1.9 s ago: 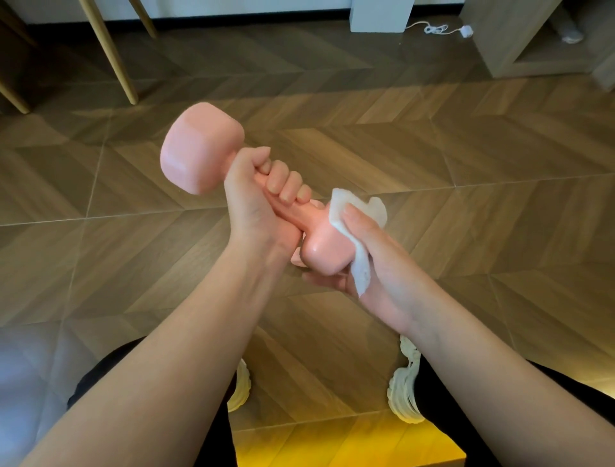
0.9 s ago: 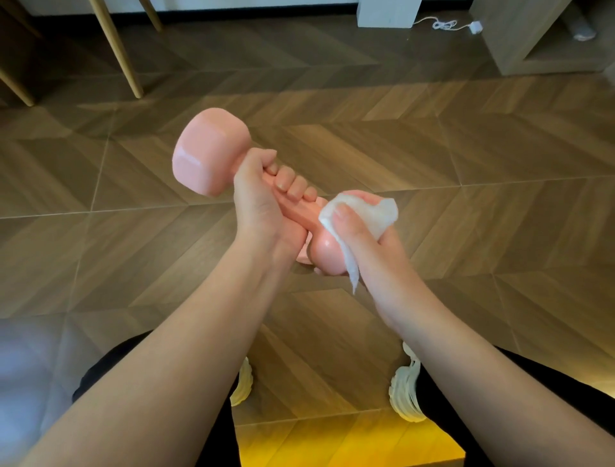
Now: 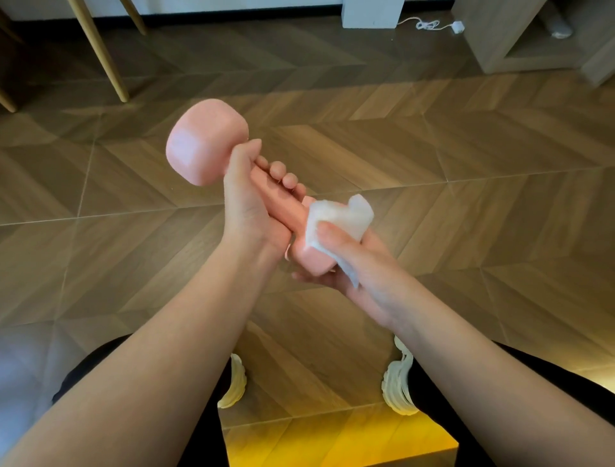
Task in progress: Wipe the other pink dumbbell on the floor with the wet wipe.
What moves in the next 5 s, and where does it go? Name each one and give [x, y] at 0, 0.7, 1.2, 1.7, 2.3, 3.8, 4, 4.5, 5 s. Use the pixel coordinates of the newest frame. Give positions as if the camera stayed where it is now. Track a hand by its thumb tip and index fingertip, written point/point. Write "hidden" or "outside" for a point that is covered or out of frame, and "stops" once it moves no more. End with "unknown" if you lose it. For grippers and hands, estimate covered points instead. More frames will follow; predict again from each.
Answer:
pink dumbbell: [269, 194] [258, 197] [262, 198] [256, 200] [257, 190] [258, 182] [251, 178] [247, 180] [284, 198]
white wet wipe: [338, 225] [334, 223] [336, 224] [338, 223] [345, 215] [352, 225] [344, 224] [345, 229] [338, 243]
left hand: [266, 143]/[262, 169] [262, 157]/[252, 176] [266, 158]/[256, 178] [254, 154]/[244, 179] [257, 144]/[250, 169] [275, 147]/[258, 180] [263, 140]/[244, 164] [257, 140]/[237, 168] [314, 171]/[288, 185]
right hand: [310, 229]/[311, 210] [302, 219]/[313, 209] [300, 223]/[316, 204] [305, 234]/[310, 199] [316, 218]/[300, 204] [343, 204]/[307, 216] [319, 218]/[300, 207] [314, 227]/[301, 196] [314, 224]/[296, 227]

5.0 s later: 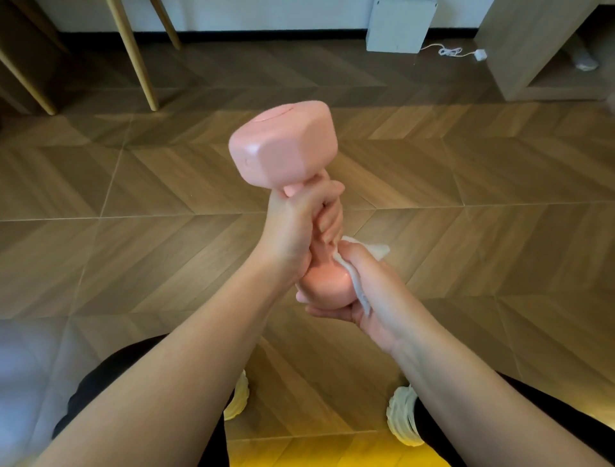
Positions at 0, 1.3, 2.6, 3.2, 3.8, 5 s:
pink dumbbell: [307, 220] [315, 225] [339, 235] [327, 227] [313, 223] [329, 220]
white wet wipe: [356, 265] [360, 266] [358, 281] [359, 278] [354, 262] [352, 267]
left hand: [338, 195]/[313, 207] [346, 197]/[324, 215] [374, 219]/[356, 245] [356, 197]/[346, 218] [340, 188]/[324, 210] [362, 191]/[337, 226]
right hand: [333, 245]/[314, 246] [338, 258]/[328, 259] [337, 250]/[324, 256] [339, 253]/[322, 256] [335, 251]/[327, 249] [332, 237]/[319, 244]

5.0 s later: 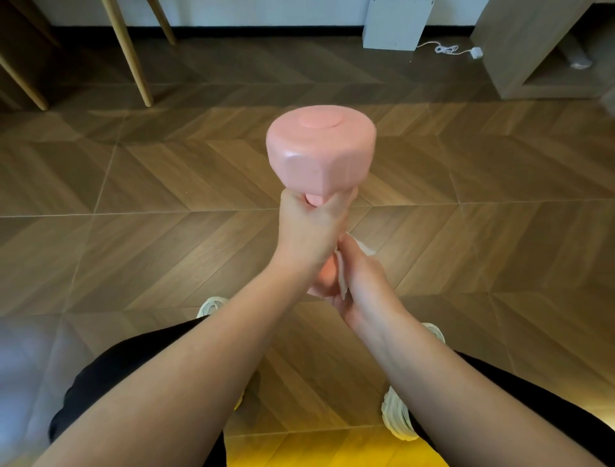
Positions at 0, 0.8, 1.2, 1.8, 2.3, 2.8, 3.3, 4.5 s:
pink dumbbell: [322, 214] [329, 220] [320, 218] [321, 217] [319, 216] [313, 219] [338, 232] [300, 238]
white wet wipe: [346, 262] [350, 272] [354, 275] [359, 267] [360, 265] [355, 266] [364, 279] [364, 258]
left hand: [354, 185]/[330, 221] [357, 198]/[341, 217] [356, 192]/[340, 218] [347, 198]/[330, 217] [343, 186]/[337, 207] [343, 198]/[328, 215] [380, 220]/[349, 236] [331, 203]/[325, 222]
right hand: [326, 232]/[313, 239] [330, 246]/[319, 248] [330, 240]/[315, 248] [334, 247]/[322, 248] [341, 245]/[330, 248] [331, 247]/[323, 250] [334, 257]/[333, 258] [357, 246]/[353, 246]

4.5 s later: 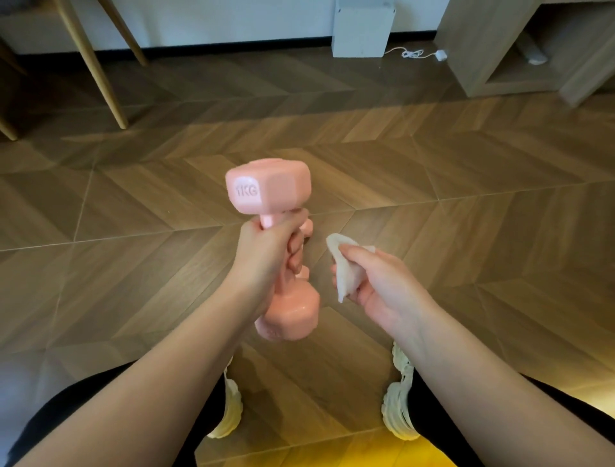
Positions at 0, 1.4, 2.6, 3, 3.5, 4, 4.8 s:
pink dumbbell: [279, 250] [303, 238] [298, 236] [284, 271] [282, 280] [284, 281] [285, 284]
white wet wipe: [345, 264] [335, 269] [328, 272] [361, 247] [354, 220] [344, 222] [340, 225]
left hand: [307, 213]/[302, 233] [330, 219]/[310, 238] [324, 198]/[309, 223] [315, 250]/[302, 257] [335, 255]/[306, 269] [343, 262]/[315, 268] [351, 281]/[320, 277]
right hand: [337, 252]/[333, 252] [314, 246]/[306, 250] [316, 256]/[307, 255] [349, 234]/[344, 235] [354, 232]/[330, 226] [351, 233]/[324, 239] [352, 236]/[329, 258]

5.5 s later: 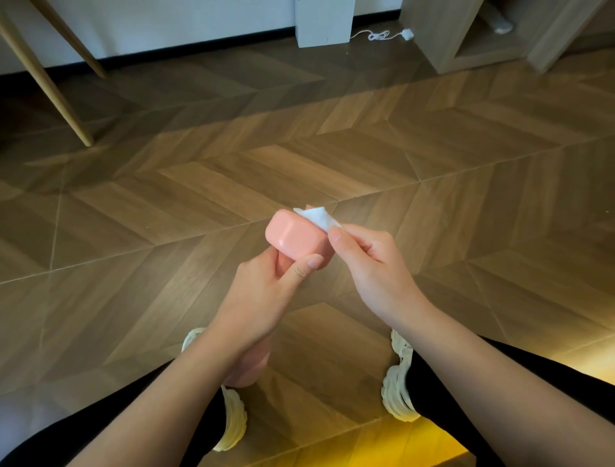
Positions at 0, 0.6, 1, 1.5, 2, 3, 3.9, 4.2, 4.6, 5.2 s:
pink dumbbell: [271, 289] [275, 277] [277, 273] [282, 278] [273, 273] [252, 280] [186, 225] [199, 207] [208, 213] [205, 225]
white wet wipe: [318, 218] [338, 215] [338, 206] [336, 212] [340, 217] [331, 252] [286, 210] [300, 221] [290, 245] [276, 257]
left hand: [319, 249]/[293, 274] [312, 242]/[293, 266] [338, 272]/[310, 267] [347, 284]/[313, 265] [326, 253]/[298, 264] [318, 312]/[286, 279] [208, 178]/[208, 207] [210, 161]/[209, 194] [213, 166]/[210, 196] [206, 189]/[196, 211]
right hand: [334, 230]/[327, 265] [351, 227]/[316, 229] [355, 218]/[324, 215] [354, 227]/[320, 232] [358, 232]/[330, 244] [302, 278]/[297, 262] [255, 258]/[264, 189] [303, 200]/[297, 198] [263, 248]/[262, 230] [248, 262]/[261, 224]

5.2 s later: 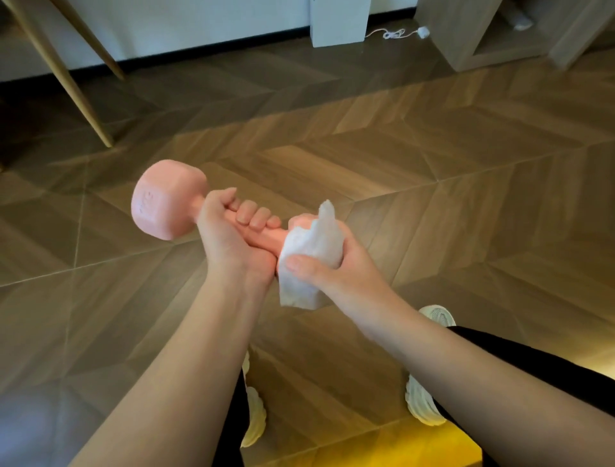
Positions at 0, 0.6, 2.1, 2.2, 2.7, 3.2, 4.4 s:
pink dumbbell: [240, 226] [248, 228] [252, 230] [252, 228] [259, 226] [253, 231] [251, 227]
white wet wipe: [310, 258] [319, 252] [321, 256] [328, 250] [344, 250] [341, 255] [341, 245]
left hand: [240, 190]/[233, 213] [254, 197]/[246, 216] [253, 196]/[246, 218] [253, 194]/[246, 215] [260, 188]/[255, 210] [249, 192]/[244, 213] [250, 184]/[244, 206]
right hand: [285, 264]/[294, 226] [298, 234]/[292, 236] [297, 242]/[289, 238] [311, 229]/[292, 238] [322, 229]/[302, 236] [312, 244]/[303, 223] [316, 232]/[303, 235]

